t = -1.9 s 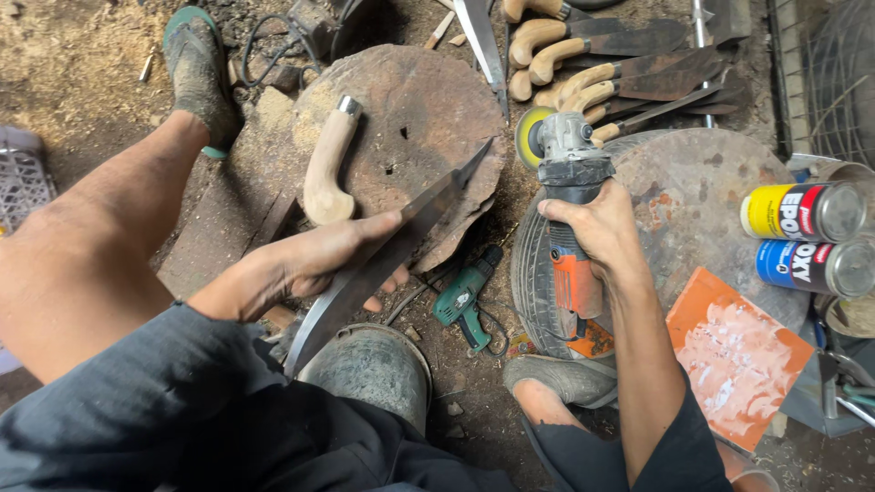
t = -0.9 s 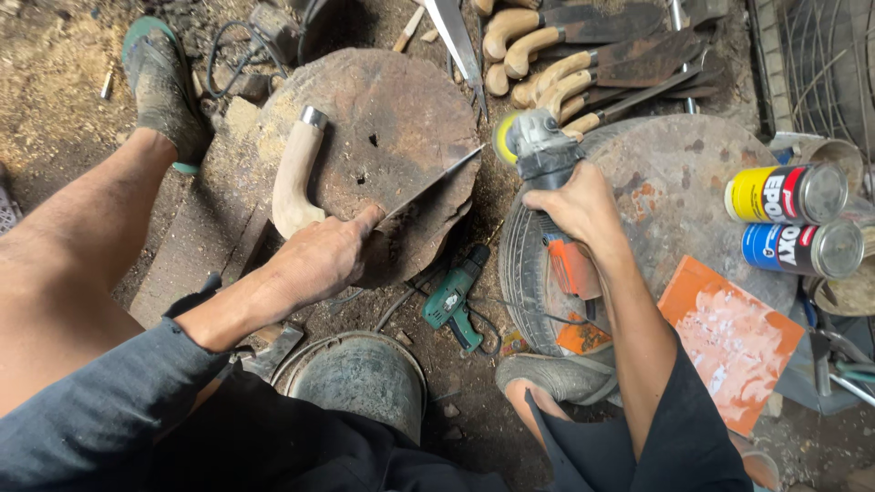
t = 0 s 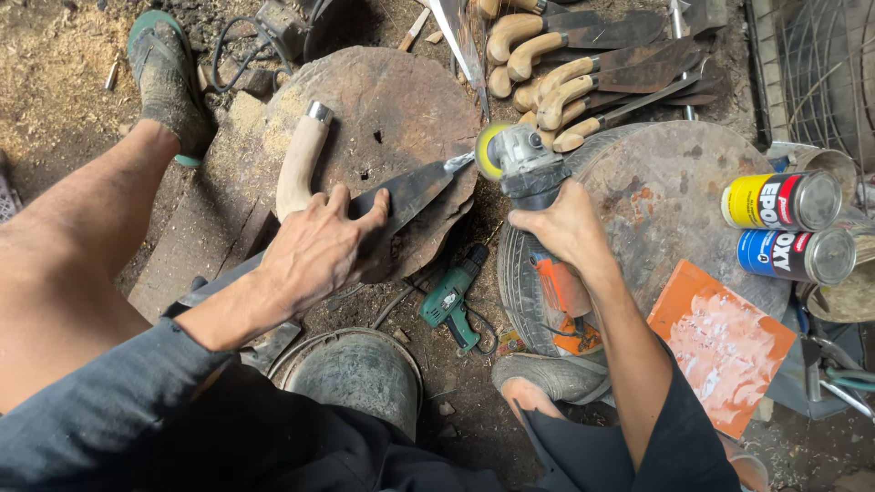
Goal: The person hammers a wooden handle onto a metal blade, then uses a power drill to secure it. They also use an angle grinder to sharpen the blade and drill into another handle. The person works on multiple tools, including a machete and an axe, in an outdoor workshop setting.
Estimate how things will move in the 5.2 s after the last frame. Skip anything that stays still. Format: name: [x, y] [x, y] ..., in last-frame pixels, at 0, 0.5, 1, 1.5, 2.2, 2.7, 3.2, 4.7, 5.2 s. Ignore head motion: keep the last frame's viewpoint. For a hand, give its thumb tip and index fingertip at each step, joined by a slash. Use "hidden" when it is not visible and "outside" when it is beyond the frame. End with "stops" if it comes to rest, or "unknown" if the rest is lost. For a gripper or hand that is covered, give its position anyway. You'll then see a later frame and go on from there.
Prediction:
curved steel machete blade: [366, 213] [360, 212] [343, 199] [314, 182] [318, 177] [320, 174] [325, 181] [341, 221] [312, 176]
left hand: [355, 255]/[380, 189] [350, 252]/[378, 192] [339, 228]/[361, 173] [315, 191]/[340, 157] [317, 189]/[345, 152] [322, 186]/[346, 157] [321, 185]/[341, 161] [368, 206]/[357, 211] [331, 176]/[345, 156]

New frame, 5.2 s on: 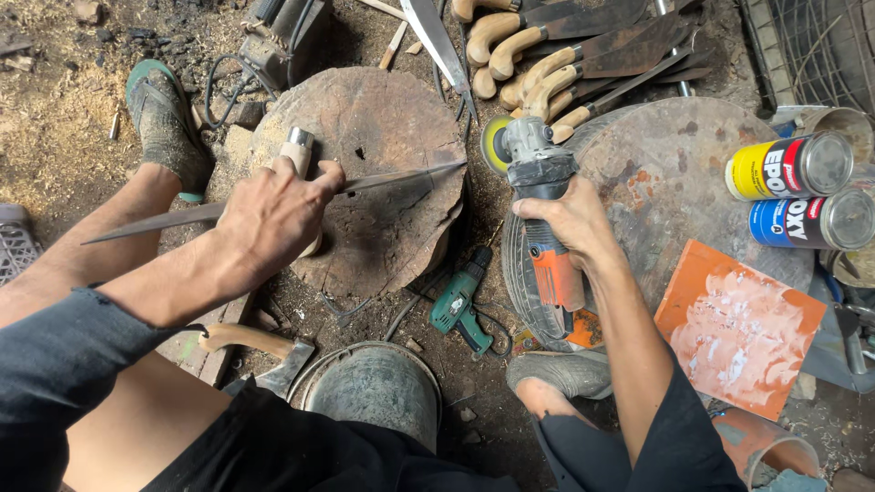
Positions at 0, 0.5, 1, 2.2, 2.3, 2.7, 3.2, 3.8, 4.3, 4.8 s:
curved steel machete blade: [294, 197] [282, 194] [285, 196] [283, 193] [288, 199] [333, 220] [368, 210] stops
orange and black angle grinder: [544, 213] [539, 224] [533, 229] [529, 224] [540, 221] [550, 219] [563, 205] [595, 213] [600, 199] [618, 218]
left hand: [312, 195]/[324, 173] [304, 202]/[345, 168] [296, 204]/[344, 169] [298, 203]/[355, 168] [300, 212]/[353, 168] [317, 243]/[354, 184] [375, 242]/[366, 185] [550, 300]/[559, 255] [576, 285]/[556, 221] [376, 199]/[368, 164]
right hand: [518, 211]/[521, 195] [512, 221]/[518, 205] [507, 226]/[512, 211] [508, 222]/[513, 206] [515, 219]/[519, 202] [523, 217]/[526, 200] [537, 202]/[545, 183] [601, 194]/[582, 186] [602, 198]/[581, 196] [617, 215]/[617, 212]

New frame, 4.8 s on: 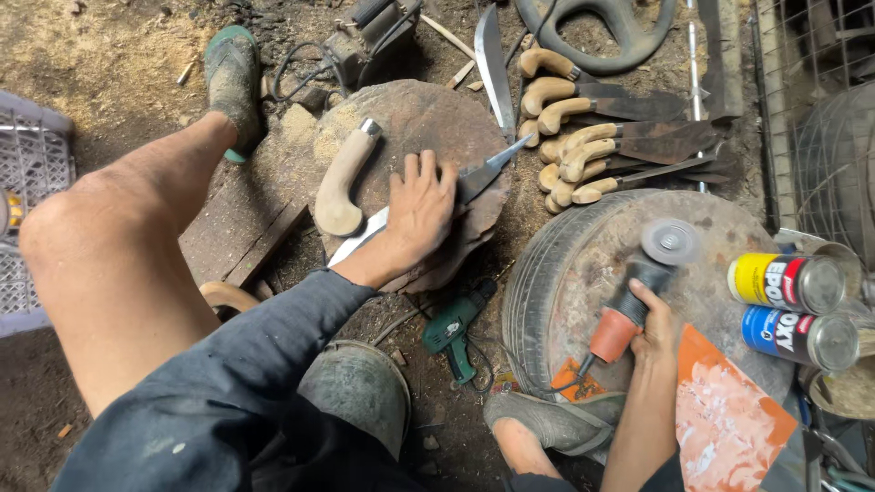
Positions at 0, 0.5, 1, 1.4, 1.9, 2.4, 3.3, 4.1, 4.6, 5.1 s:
curved steel machete blade: [424, 205] [423, 198] [420, 216] [361, 240] [298, 309] [313, 362] stops
orange and black angle grinder: [638, 290] [636, 290] [567, 341] stops
curved wooden handle with metal ferrule: [342, 178] [365, 147] [350, 146] [318, 110] [338, 129] [346, 129] [372, 99] [381, 98] [376, 89] [378, 91]
green power drill: [453, 323] [453, 323] [453, 323] [453, 323] [453, 323] [452, 319] [500, 293] [395, 245] [391, 246] [384, 243]
left hand: [444, 198]/[448, 166] [363, 174]/[338, 133] [320, 134]/[347, 123] [275, 111]/[285, 87] [248, 91]/[311, 88] [283, 107]/[330, 115] [363, 71]/[356, 61] [378, 72]/[370, 61] [380, 70]/[373, 71] [377, 71]/[372, 72]
right hand: [638, 287]/[637, 285] [648, 285]/[661, 286] [451, 230]/[421, 185] [430, 256]/[414, 241] [349, 319]/[350, 313] [435, 336]/[479, 313] [474, 304]/[491, 296] [376, 286]/[391, 270] [371, 292]/[399, 280] [362, 287]/[381, 286]

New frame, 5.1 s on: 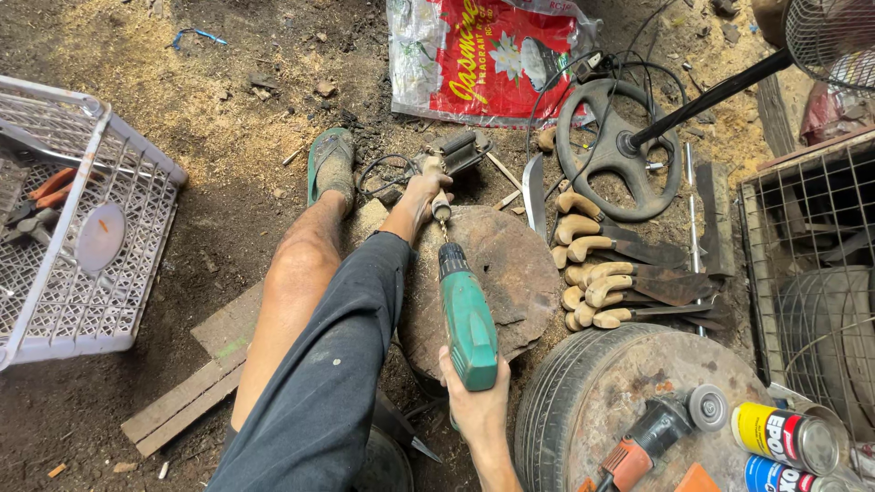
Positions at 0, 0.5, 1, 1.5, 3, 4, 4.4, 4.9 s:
left hand: [449, 178]/[441, 178] [449, 177]/[442, 177] [443, 179]/[441, 181] [449, 182]/[437, 180] [445, 180]/[445, 179] [437, 174]/[415, 162] [444, 181]/[431, 172] [446, 182]/[445, 178]

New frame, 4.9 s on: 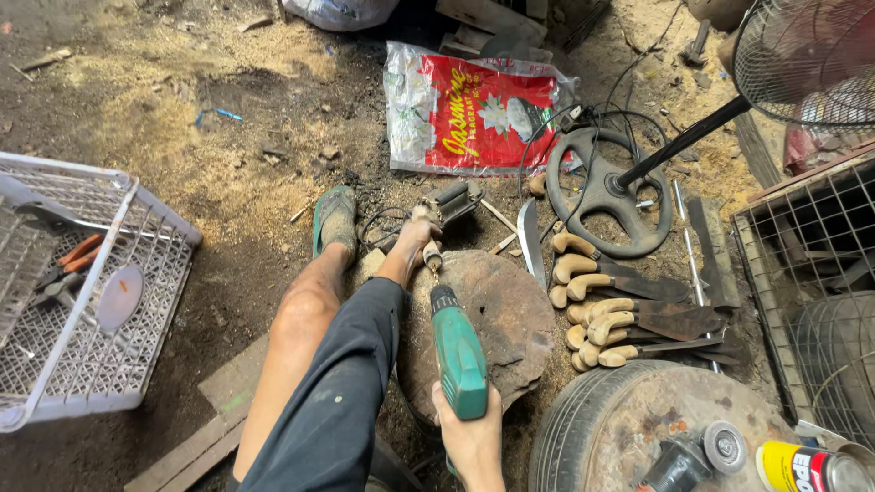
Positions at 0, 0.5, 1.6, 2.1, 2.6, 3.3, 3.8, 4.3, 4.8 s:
green power drill: [457, 351] [458, 355] [451, 354] [446, 356] [482, 363] [485, 368] [465, 366] [451, 367] [443, 365]
left hand: [438, 226]/[437, 222] [413, 222]/[392, 209] [433, 226]/[427, 215] [438, 229]/[434, 222] [438, 225]/[428, 215] [425, 212]/[420, 206] [428, 228]/[429, 228] [434, 236]/[427, 224] [433, 238]/[418, 219]
right hand: [438, 386]/[461, 386] [438, 391]/[469, 374] [438, 395]/[458, 368] [434, 400]/[461, 363] [454, 400]/[458, 383] [456, 404]/[463, 387] [440, 404]/[445, 392] [434, 404]/[456, 396] [427, 409]/[454, 382]

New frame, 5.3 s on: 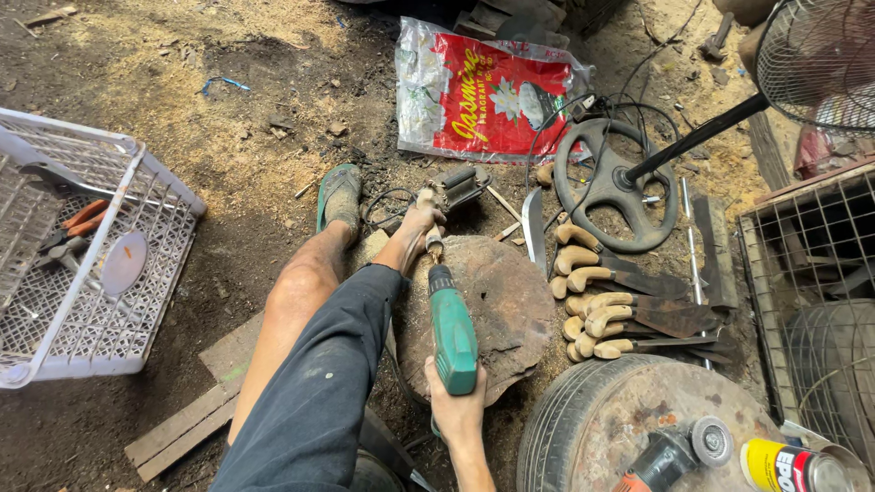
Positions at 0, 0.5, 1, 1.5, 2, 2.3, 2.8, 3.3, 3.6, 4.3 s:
green power drill: [453, 331] [454, 327] [452, 336] [449, 331] [464, 333] [458, 331] [451, 324] [444, 319] [450, 315] [478, 339]
left hand: [441, 215]/[432, 202] [435, 203]/[433, 204] [448, 214]/[434, 191] [447, 213]/[434, 196] [438, 208]/[423, 194] [439, 214]/[427, 189] [443, 212]/[436, 192] [442, 212]/[435, 192] [439, 220]/[431, 193] [429, 199]/[407, 195]
right hand: [431, 361]/[446, 361] [432, 360]/[447, 347] [433, 372]/[454, 350] [434, 369]/[453, 344] [442, 365]/[450, 358] [441, 369]/[461, 344] [440, 368]/[457, 333] [441, 366]/[470, 320] [440, 355]/[458, 320] [457, 375]/[463, 366]

